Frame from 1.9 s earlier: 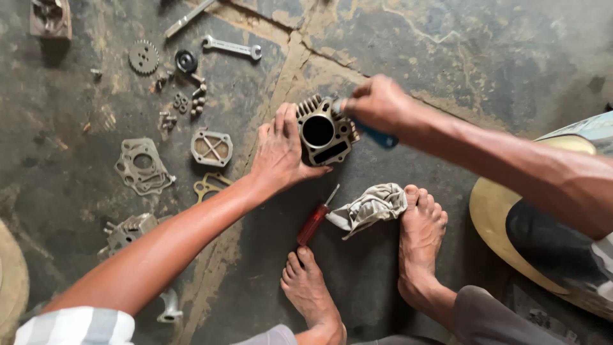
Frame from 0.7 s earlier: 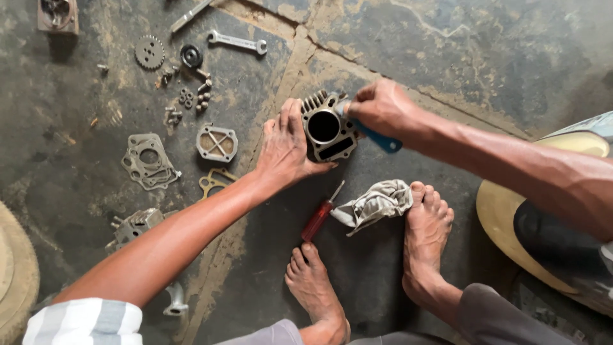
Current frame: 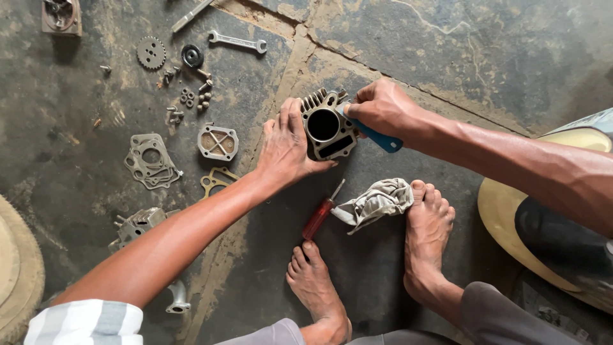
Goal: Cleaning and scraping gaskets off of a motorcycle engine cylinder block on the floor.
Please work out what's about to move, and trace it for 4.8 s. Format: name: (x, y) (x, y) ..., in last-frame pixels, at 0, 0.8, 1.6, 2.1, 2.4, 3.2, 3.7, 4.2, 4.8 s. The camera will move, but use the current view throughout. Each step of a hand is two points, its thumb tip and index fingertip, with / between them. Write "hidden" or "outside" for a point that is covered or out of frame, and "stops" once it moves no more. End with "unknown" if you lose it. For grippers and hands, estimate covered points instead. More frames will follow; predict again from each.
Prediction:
right hand: (347, 107)/(355, 121) (344, 107)/(351, 118) (345, 98)/(351, 110) (346, 105)/(354, 112) (345, 103)/(352, 115) (344, 110)/(352, 117) (344, 113)/(354, 111) (341, 107)/(352, 114) (346, 85)/(353, 92)

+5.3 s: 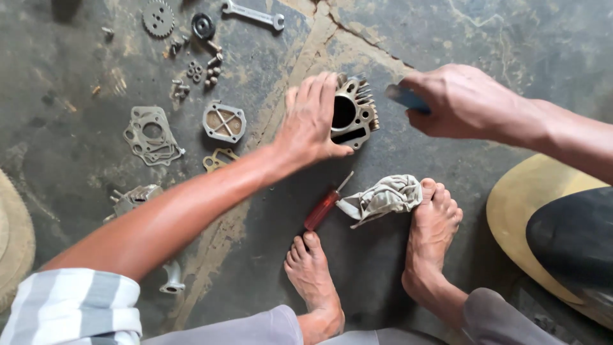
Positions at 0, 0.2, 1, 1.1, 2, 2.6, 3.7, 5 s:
blue-handled scraper knife: (409, 99) (390, 117) (389, 110) (389, 109) (390, 108) (394, 108) (391, 105) (374, 106)
left hand: (349, 154)/(336, 75) (322, 158)/(355, 82) (322, 152)/(341, 65) (321, 152)/(342, 65) (315, 146)/(337, 73) (316, 146)/(338, 72) (318, 149)/(340, 73) (315, 148)/(335, 76)
right hand: (406, 111)/(411, 91) (395, 132)/(392, 109) (392, 112)/(394, 104) (391, 113)/(397, 109) (395, 109)/(392, 100) (397, 116)/(387, 98) (397, 110)/(385, 98) (385, 104)/(372, 99)

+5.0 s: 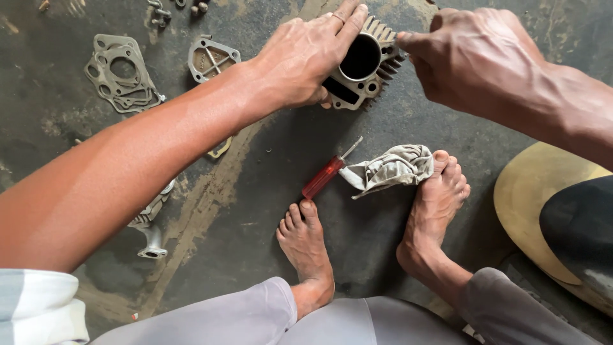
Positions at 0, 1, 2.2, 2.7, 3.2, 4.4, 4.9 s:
left hand: (320, 99)/(360, 4) (320, 96)/outside (315, 89)/(356, 3) (321, 90)/outside (325, 92)/(337, 23) unknown
right hand: (420, 50)/(403, 42) (423, 52)/(407, 44) (418, 51)/(406, 46) (416, 48)/(407, 52) (435, 57)/(435, 57) (423, 68)/(411, 62) (407, 50)/(394, 48)

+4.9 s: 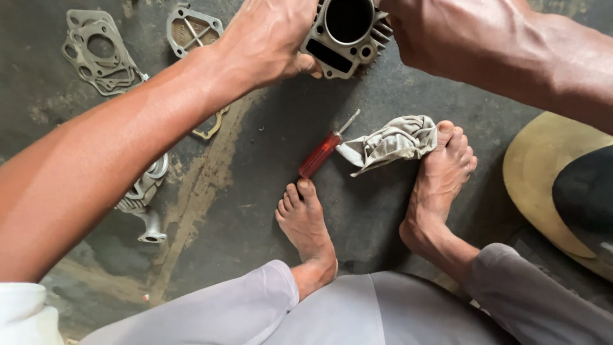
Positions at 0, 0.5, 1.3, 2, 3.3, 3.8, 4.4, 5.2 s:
finned metal engine cylinder block: (348, 28) (346, 23) (356, 21) (351, 25) (356, 18) (353, 14) (357, 12) (359, 13)
left hand: (312, 68)/(317, 8) (312, 63)/outside (349, 75)/outside (367, 53)/outside (326, 53)/outside (329, 53)/outside (334, 53)/outside (347, 61)/outside
right hand: (397, 7)/(382, 5) (413, 18)/(416, 29) (408, 19)/(388, 12) (400, 26)/(382, 13) (416, 11)/(409, 9) (411, 20)/(411, 14) outside outside

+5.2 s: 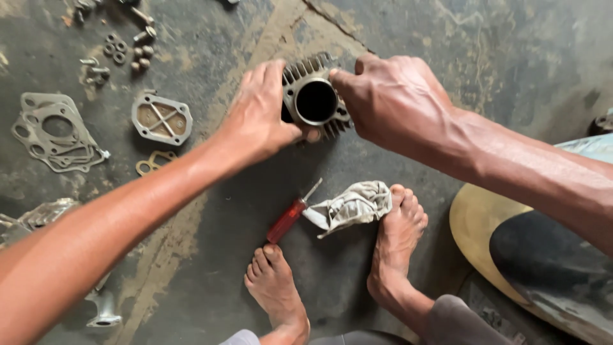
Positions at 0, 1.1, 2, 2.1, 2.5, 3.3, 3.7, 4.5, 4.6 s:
finned metal engine cylinder block: (315, 98) (319, 97) (320, 99) (319, 99) (321, 101) (327, 111) (325, 114) (322, 108) (321, 107)
left hand: (308, 134)/(279, 59) (309, 129)/(282, 74) (305, 134)/(281, 75) (305, 137)/(283, 72) (321, 143)/(287, 55) (299, 162)/(321, 41) (307, 160)/(313, 46) (305, 151)/(288, 69) (304, 150)/(287, 73)
right hand: (352, 95)/(344, 81) (372, 86)/(365, 90) (362, 98)/(343, 77) (363, 98)/(344, 77) (345, 73)/(316, 64) (383, 142)/(369, 108) (376, 111)/(352, 83) (386, 114)/(360, 91) (382, 110)/(358, 86)

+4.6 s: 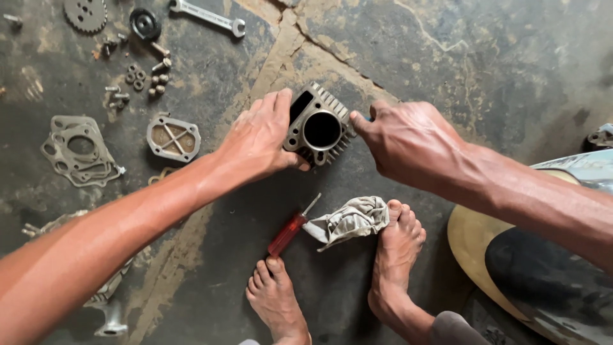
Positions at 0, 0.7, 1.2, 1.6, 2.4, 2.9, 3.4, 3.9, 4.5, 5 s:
left hand: (302, 166)/(287, 95) (305, 165)/(285, 91) (307, 162)/(282, 89) (307, 166)/(289, 82) (304, 166)/(289, 88) (304, 164)/(291, 88) (305, 169)/(286, 90) (293, 169)/(282, 92) (294, 170)/(284, 90) (293, 169)/(285, 98)
right hand: (375, 129)/(353, 107) (377, 128)/(353, 109) (371, 108)/(332, 86) (373, 110)/(328, 89) (370, 127)/(334, 104) (371, 121)/(336, 102) (373, 110)/(338, 106) (340, 126)/(318, 106) (340, 128)/(323, 113) (353, 118)/(334, 110)

